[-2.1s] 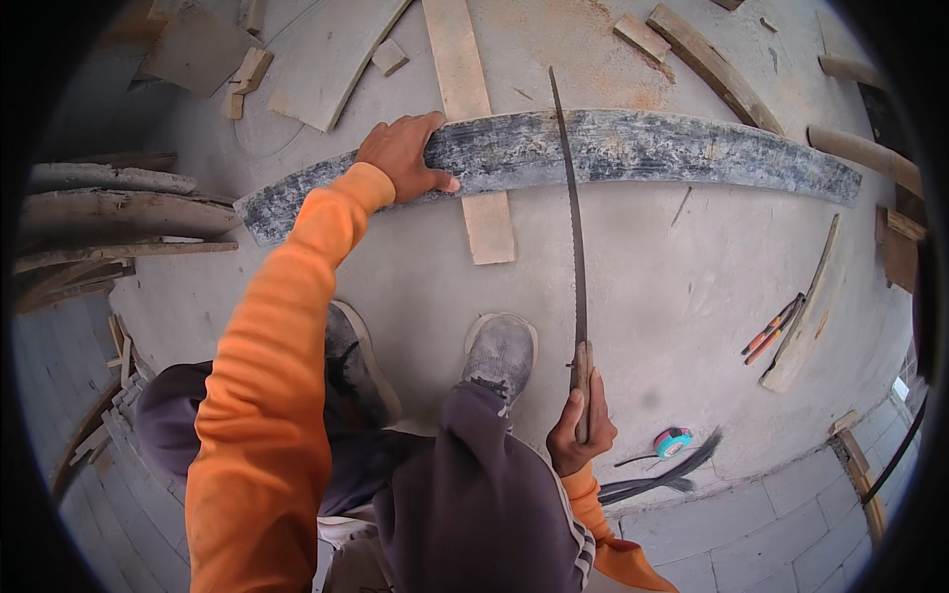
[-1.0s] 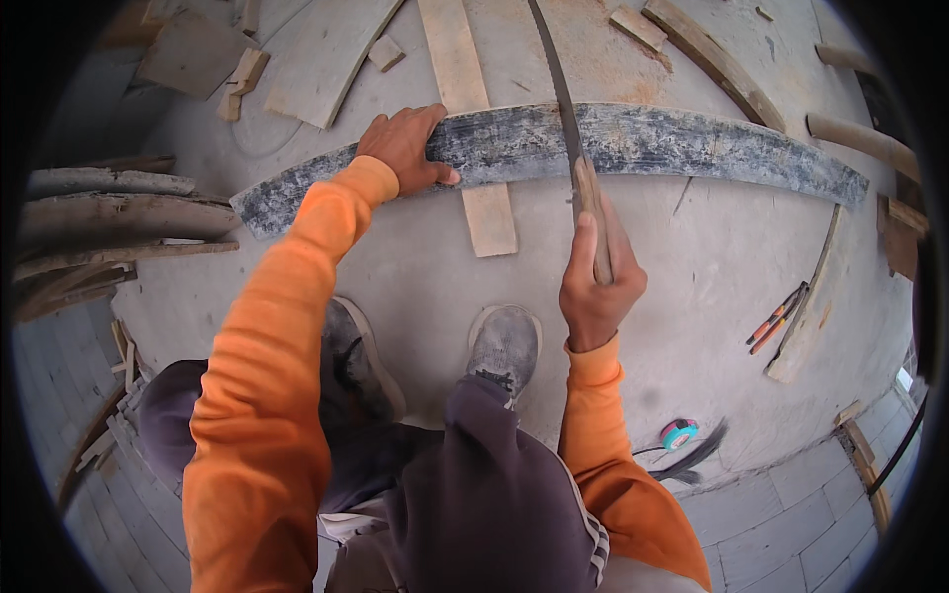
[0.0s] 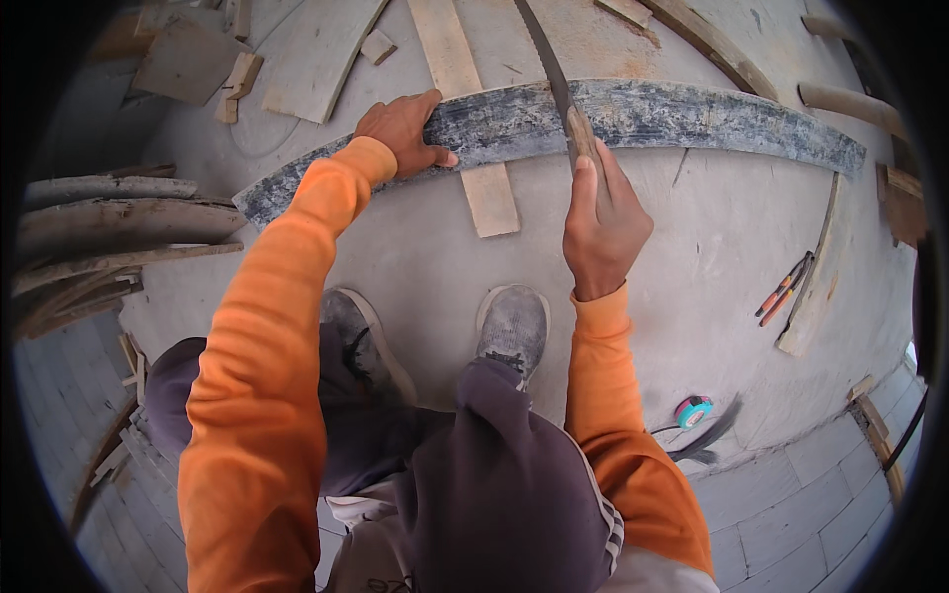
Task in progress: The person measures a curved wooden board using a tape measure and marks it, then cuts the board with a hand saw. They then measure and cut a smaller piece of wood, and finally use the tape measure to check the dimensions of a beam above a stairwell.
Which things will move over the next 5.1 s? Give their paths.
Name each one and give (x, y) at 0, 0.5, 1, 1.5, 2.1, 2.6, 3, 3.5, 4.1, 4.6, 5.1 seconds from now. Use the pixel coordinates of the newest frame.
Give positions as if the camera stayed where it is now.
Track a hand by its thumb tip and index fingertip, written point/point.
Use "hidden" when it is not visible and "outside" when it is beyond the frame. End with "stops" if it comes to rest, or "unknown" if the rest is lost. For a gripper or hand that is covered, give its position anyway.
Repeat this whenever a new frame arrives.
hand saw with wooden handle: (560, 92) (559, 87) (566, 102) (565, 115) (584, 216) (586, 241) (576, 182) (582, 209) (580, 213) (578, 185) (570, 145)
right hand: (587, 200)/(604, 172) (584, 205)/(600, 175) (590, 201)/(603, 174) (592, 219)/(607, 191) (602, 344)/(616, 318) (602, 367)/(614, 341) (601, 301)/(611, 276) (601, 331)/(614, 305) (594, 333)/(609, 307) (601, 305)/(615, 278) (601, 263)/(611, 238)

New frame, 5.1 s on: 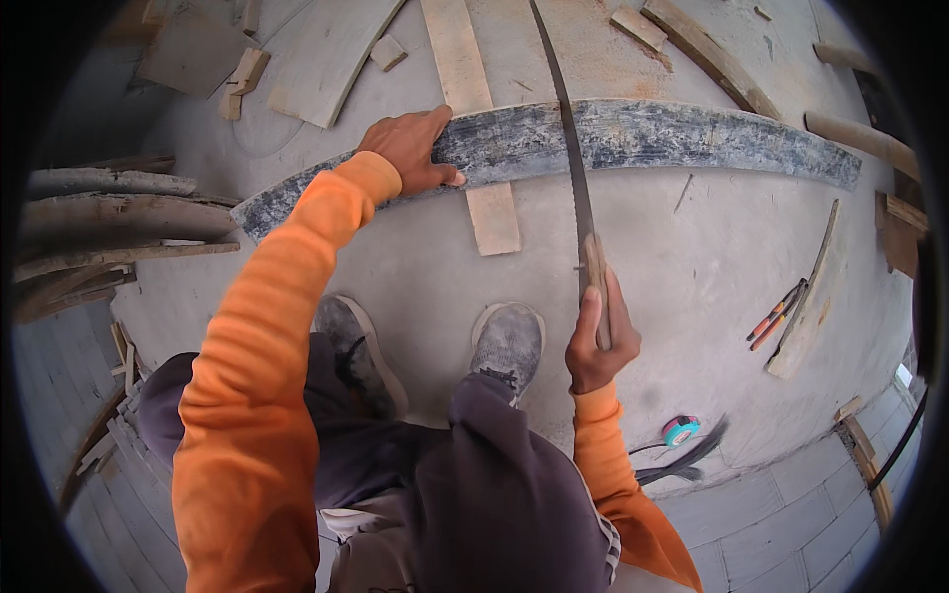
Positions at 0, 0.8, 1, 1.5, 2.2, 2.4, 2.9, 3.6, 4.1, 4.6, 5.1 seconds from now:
hand saw with wooden handle: (577, 168) (567, 105) (567, 103) (576, 107) (589, 269) (577, 143) (574, 120) (585, 253) (587, 257) (591, 258) (585, 251)
long weathered blue-gray wooden board: (547, 139) (558, 135) (555, 134) (564, 128) (555, 127) (556, 126) (551, 128) stops
left hand: (458, 181)/(437, 133) (526, 162)/(503, 89) (530, 164)/(522, 107) (527, 146)/(523, 104) stops
right hand: (600, 286)/(610, 261) (584, 199)/(600, 175) (583, 199)/(599, 174) (589, 207)/(605, 181) (593, 395)/(603, 372) (593, 253)/(609, 228) (597, 224)/(611, 198) (592, 373)/(604, 348) (594, 370)/(605, 345) (593, 374)/(605, 349) (593, 379)/(603, 353)

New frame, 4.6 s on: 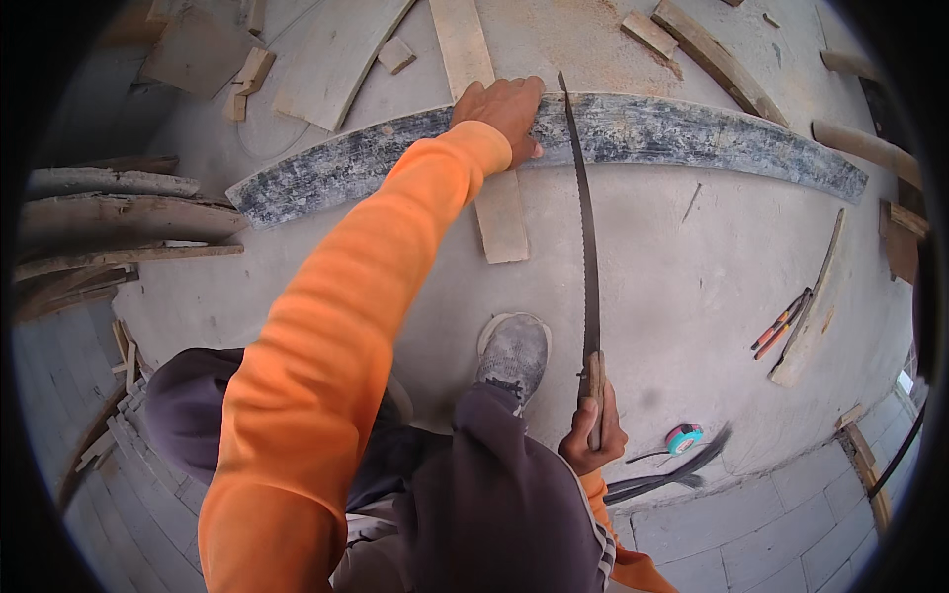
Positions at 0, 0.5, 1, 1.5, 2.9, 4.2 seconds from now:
hand saw with wooden handle: (590, 259) (584, 252) (582, 255) (582, 249) (578, 262) (570, 183)
right hand: (592, 379)/(604, 353) (591, 384)/(602, 357) (589, 380)/(601, 354) (591, 350)/(602, 324) (593, 383)/(604, 357) (597, 302)/(607, 276)

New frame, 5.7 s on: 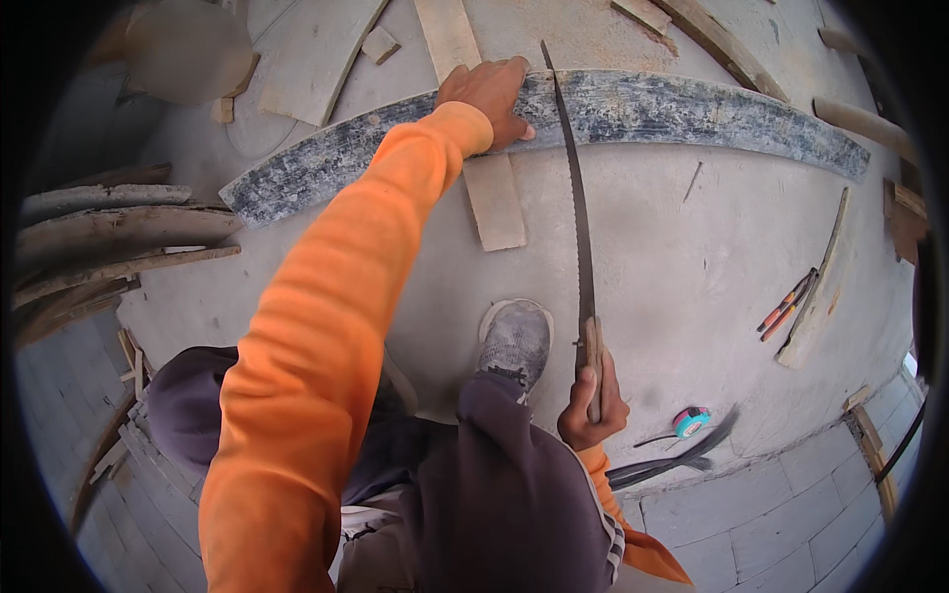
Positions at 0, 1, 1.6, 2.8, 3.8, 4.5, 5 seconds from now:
hand saw with wooden handle: (581, 231) (583, 257) (581, 188) (573, 176) (585, 248) (577, 120) (572, 105)
right hand: (590, 359)/(604, 334) (591, 372)/(603, 344) (593, 306)/(604, 282) (591, 303)/(599, 279) (588, 387)/(601, 363) (598, 209)/(610, 187) (595, 184)/(606, 160)

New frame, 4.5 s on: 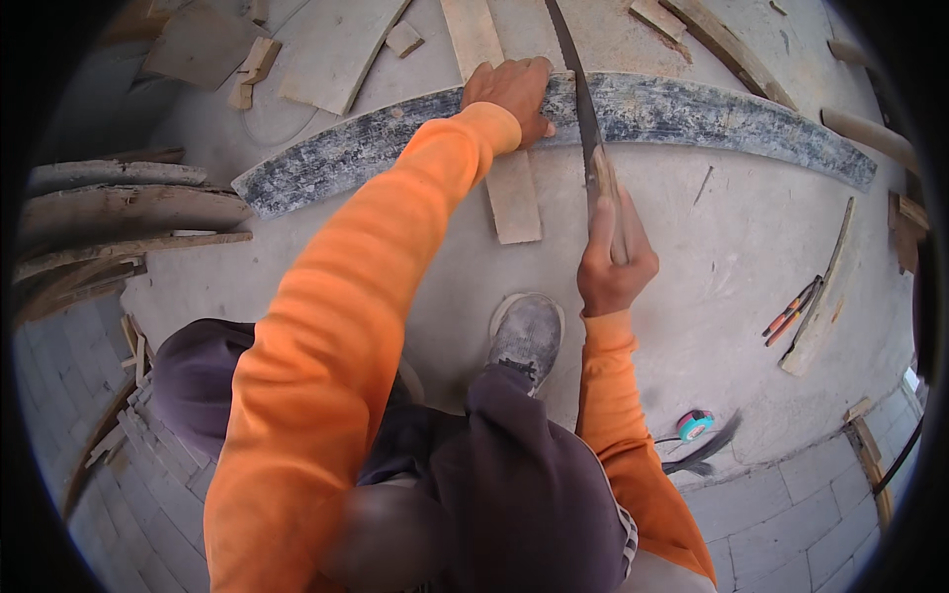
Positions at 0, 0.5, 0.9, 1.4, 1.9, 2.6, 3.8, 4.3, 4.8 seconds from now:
hand saw with wooden handle: (587, 119) (583, 104) (591, 185) (579, 174) (585, 164) (578, 161) (584, 209) (580, 194) (584, 180)
right hand: (607, 206)/(619, 184) (604, 181)/(615, 158) (605, 311)/(617, 287) (593, 305)/(607, 280) (599, 286)/(613, 262) (598, 274)/(606, 250) (594, 334)/(612, 313) (590, 323)/(606, 300) (598, 308)/(608, 284)

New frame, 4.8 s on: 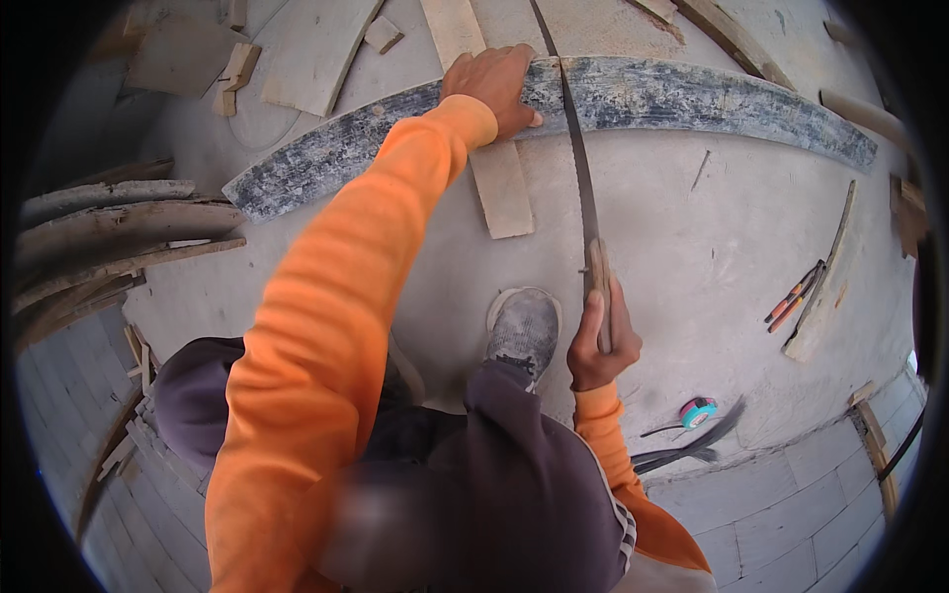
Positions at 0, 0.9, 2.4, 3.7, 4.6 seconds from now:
hand saw with wooden handle: (583, 170) (594, 240) (587, 205) (578, 186) (577, 127)
right hand: (598, 302)/(609, 277) (601, 369)/(610, 341) (602, 336)/(610, 310) (593, 308)/(609, 286) (593, 221)/(606, 199)

